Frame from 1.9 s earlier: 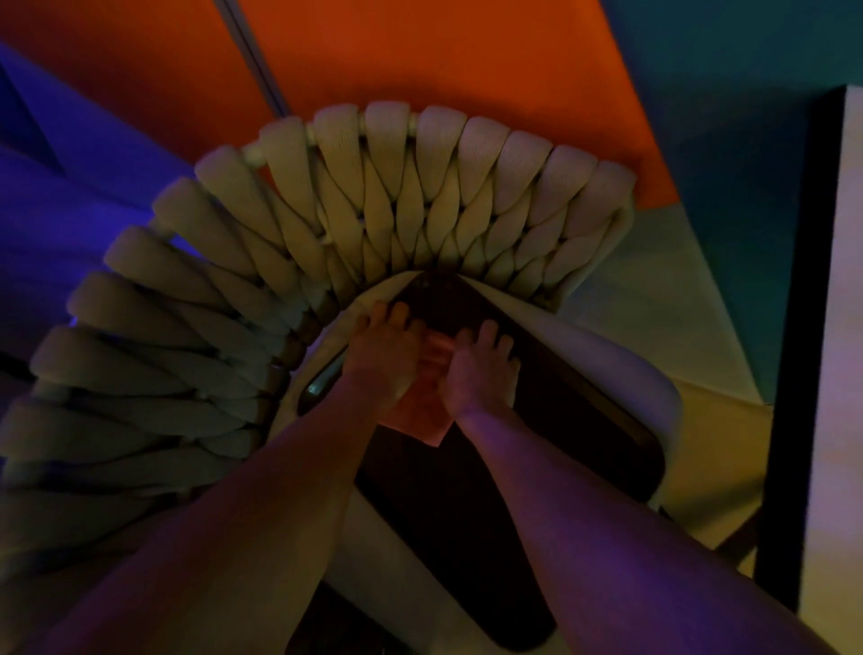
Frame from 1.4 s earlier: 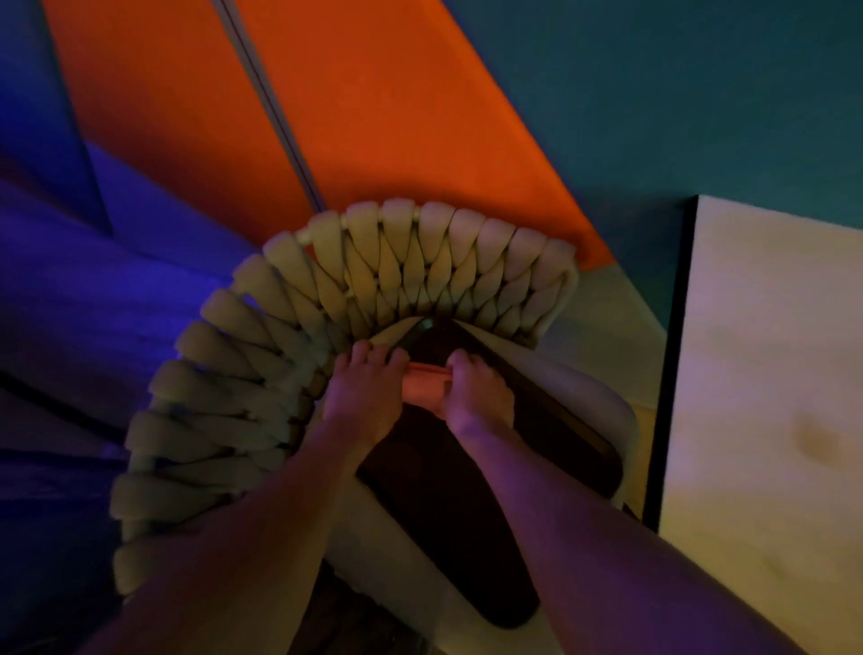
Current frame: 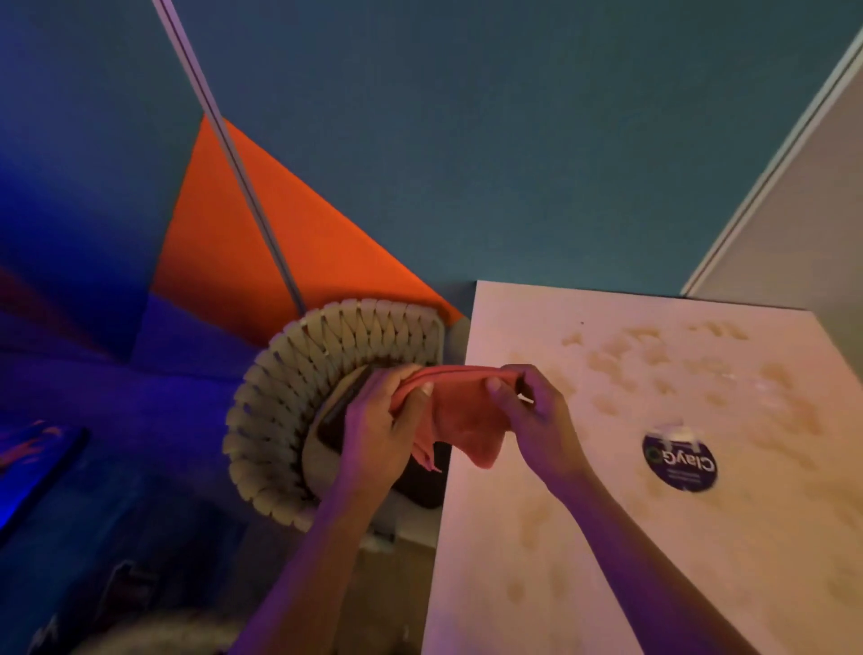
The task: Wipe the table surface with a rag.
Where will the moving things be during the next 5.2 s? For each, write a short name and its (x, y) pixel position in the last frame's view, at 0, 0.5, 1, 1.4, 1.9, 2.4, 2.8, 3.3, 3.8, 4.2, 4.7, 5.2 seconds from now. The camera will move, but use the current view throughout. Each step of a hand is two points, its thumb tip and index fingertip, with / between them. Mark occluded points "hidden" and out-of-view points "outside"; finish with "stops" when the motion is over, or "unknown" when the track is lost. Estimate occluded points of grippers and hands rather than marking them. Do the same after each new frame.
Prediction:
red folded rag: (458, 411) (553, 610) (561, 651) (553, 637) (516, 544) (603, 513) (575, 607) (589, 498) (578, 600) (590, 521) (509, 590) (555, 618)
left hand: (423, 387)/(417, 372) (513, 533)/(506, 515) (526, 583)/(523, 571) (595, 650)/(580, 598) (552, 559)/(535, 516) (641, 535)/(627, 494) (603, 636)/(609, 593) (621, 513)/(613, 481) (602, 629)/(614, 590) (622, 539)/(612, 503) (539, 619)/(535, 574) (586, 641)/(577, 590)
right hand: (494, 381)/(494, 381) (588, 540)/(588, 541) (597, 600)/(591, 594) (626, 620)/(624, 594) (673, 632)/(677, 597) (691, 638)/(690, 595) (703, 638)/(703, 600) (700, 649)/(698, 599) (707, 645)/(710, 602) (706, 652)/(703, 602) outside/(694, 604) (704, 617)/(688, 572)

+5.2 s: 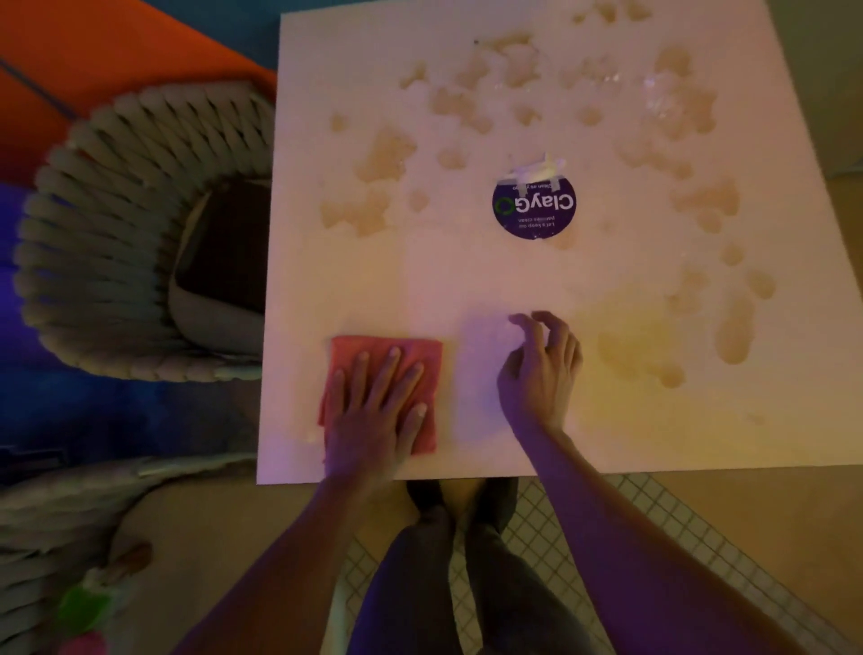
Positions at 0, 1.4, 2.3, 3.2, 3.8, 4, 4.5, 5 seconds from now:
red folded rag: (383, 396) (388, 215) (380, 199) (362, 52) (433, 129) (438, 127) (433, 118) (464, 42)
left hand: (414, 407)/(408, 366) (412, 227)/(418, 195) (402, 203)/(403, 174) (391, 45)/(372, 25) (460, 132)/(460, 107) (387, 101)/(375, 91) (368, 123)/(353, 116) (413, 85)/(399, 71)
right hand: (525, 359)/(516, 321) (491, 209)/(498, 167) (492, 203)/(496, 171) (513, 140)/(513, 109) (516, 141)/(515, 108) (518, 134)/(518, 105) (419, 112)/(424, 90) (450, 40)/(457, 22)

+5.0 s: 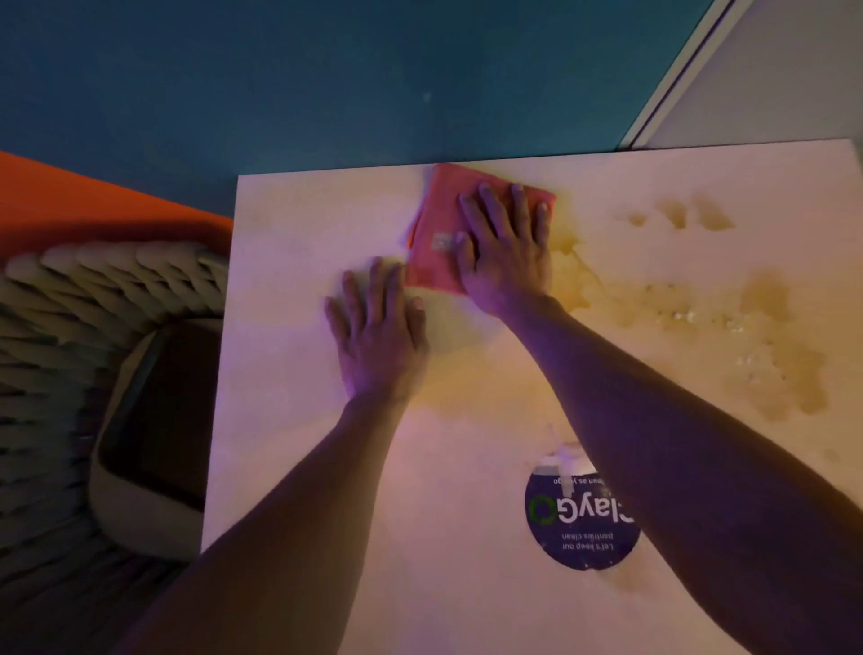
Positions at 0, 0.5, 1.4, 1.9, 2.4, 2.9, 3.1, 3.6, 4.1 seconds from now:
red folded rag: (480, 232) (572, 235) (607, 333) (640, 256) (644, 276) (693, 221) (698, 282) (718, 356) (775, 257)
left hand: (412, 308)/(393, 274) (405, 312)/(385, 275) (433, 313)/(417, 275) (533, 305)/(524, 264) (536, 302)/(526, 263) (536, 303)/(528, 261) (535, 301)/(527, 260) (619, 297)/(599, 256) (621, 297)/(604, 255)
right hand: (464, 239)/(472, 206) (557, 232)/(577, 200) (593, 338)/(603, 295) (627, 259)/(638, 224) (636, 280)/(650, 243) (683, 224)/(699, 190) (691, 285)/(710, 250) (712, 359)/(735, 316) (766, 260)/(787, 226)

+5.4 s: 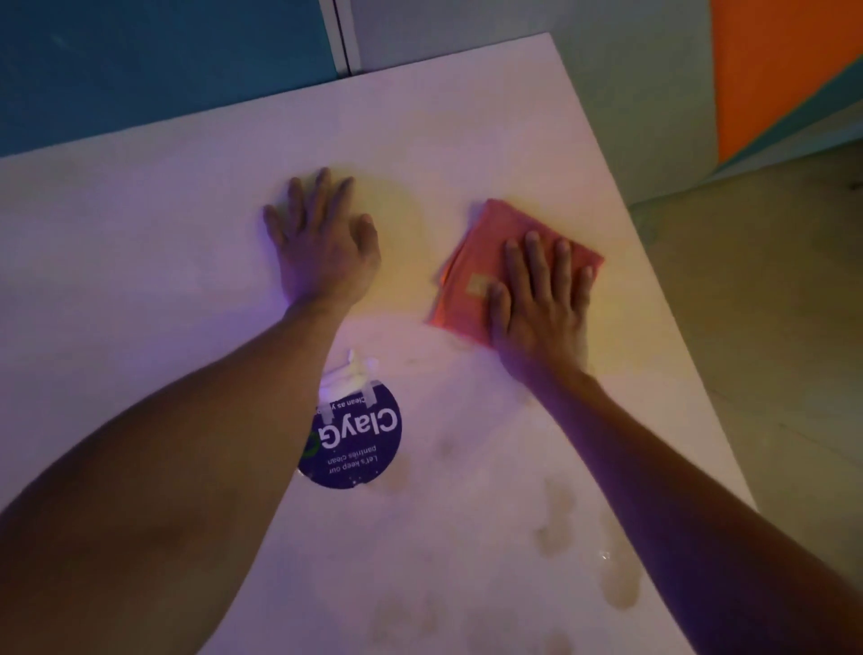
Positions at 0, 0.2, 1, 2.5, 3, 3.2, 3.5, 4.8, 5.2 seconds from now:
red folded rag: (518, 282) (521, 367) (491, 332) (339, 481) (348, 485) (402, 543) (502, 543) (672, 562) (616, 555)
left hand: (359, 225)/(344, 189) (354, 258)/(346, 220) (337, 368)/(333, 328) (237, 505)/(231, 456) (239, 506)/(231, 456) (235, 510)/(231, 457) (282, 521)/(273, 470) (403, 530)/(385, 476) (347, 572)/(339, 518)
right hand: (501, 290)/(518, 250) (504, 374)/(525, 329) (446, 317)/(482, 289) (290, 490)/(298, 435) (299, 496)/(307, 440) (356, 551)/(363, 492) (460, 549)/(471, 488) (625, 560)/(646, 503) (562, 551)/(586, 493)

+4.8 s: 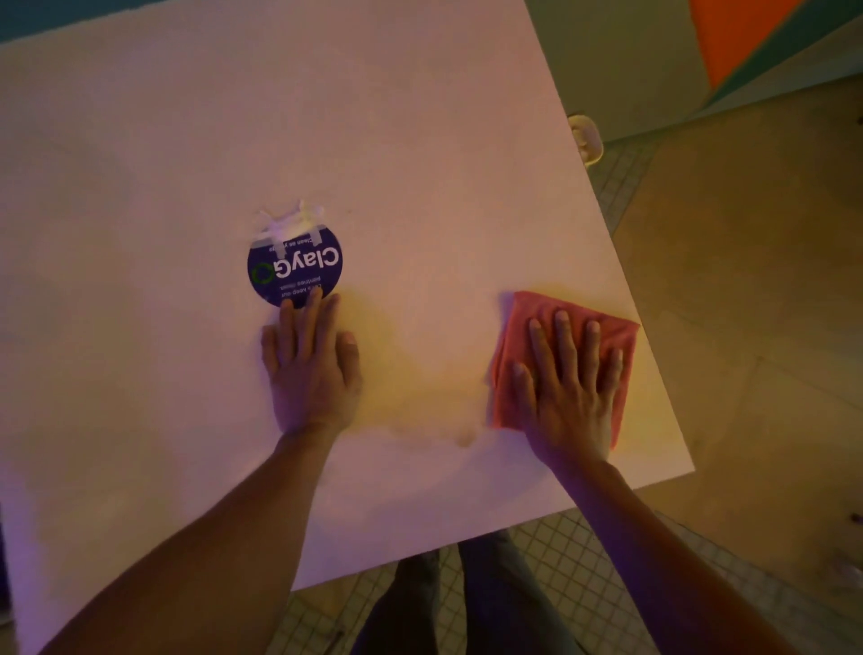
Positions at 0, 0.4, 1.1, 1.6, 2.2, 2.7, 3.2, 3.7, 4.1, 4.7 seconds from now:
red folded rag: (564, 370) (516, 363) (430, 422) (344, 509) (442, 468) (621, 406) (534, 335) (389, 450) (235, 364) (217, 399)
left hand: (340, 339)/(327, 298) (292, 364)/(289, 327) (177, 491)/(159, 451) (177, 491)/(159, 451) (185, 492)/(169, 451) (293, 435)/(281, 394) (298, 437)/(279, 393) (197, 474)/(190, 438) (94, 454)/(68, 423) (94, 447)/(65, 417)
right hand: (526, 371)/(547, 325) (471, 359)/(497, 317) (386, 421)/(404, 374) (307, 527)/(309, 474) (404, 476)/(416, 425) (581, 404)/(606, 361) (487, 335)/(510, 293) (349, 460)/(361, 408) (194, 381)/(199, 335) (177, 418)/(177, 371)

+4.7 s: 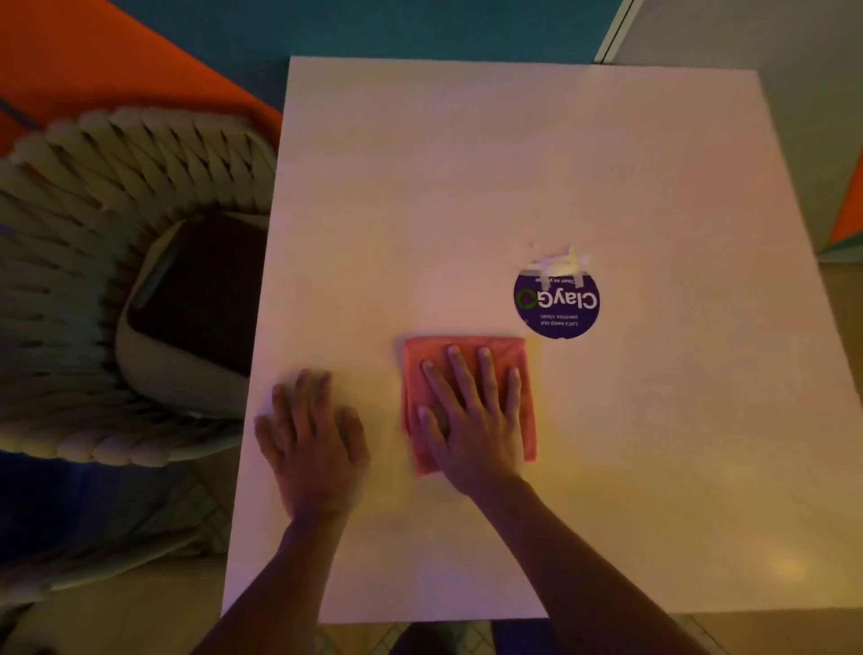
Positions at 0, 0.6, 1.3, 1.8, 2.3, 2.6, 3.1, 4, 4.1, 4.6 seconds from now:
red folded rag: (469, 402) (476, 243) (567, 194) (627, 168) (665, 288) (642, 376) (612, 495) (466, 340) (436, 311) (403, 451)
left hand: (346, 415)/(320, 379) (396, 250)/(383, 216) (395, 241)/(378, 212) (394, 242)/(380, 211) (397, 241)/(380, 211) (403, 250)/(388, 220) (411, 412)/(405, 371) (316, 480)/(299, 437) stops
right hand: (428, 410)/(435, 366) (440, 247)/(445, 216) (535, 195)/(543, 168) (595, 167)/(606, 140) (630, 282)/(651, 254) (603, 370)/(627, 336) (572, 489)/(595, 447) (422, 341)/(437, 303) (392, 312)/(408, 277) (363, 463)/(371, 413)

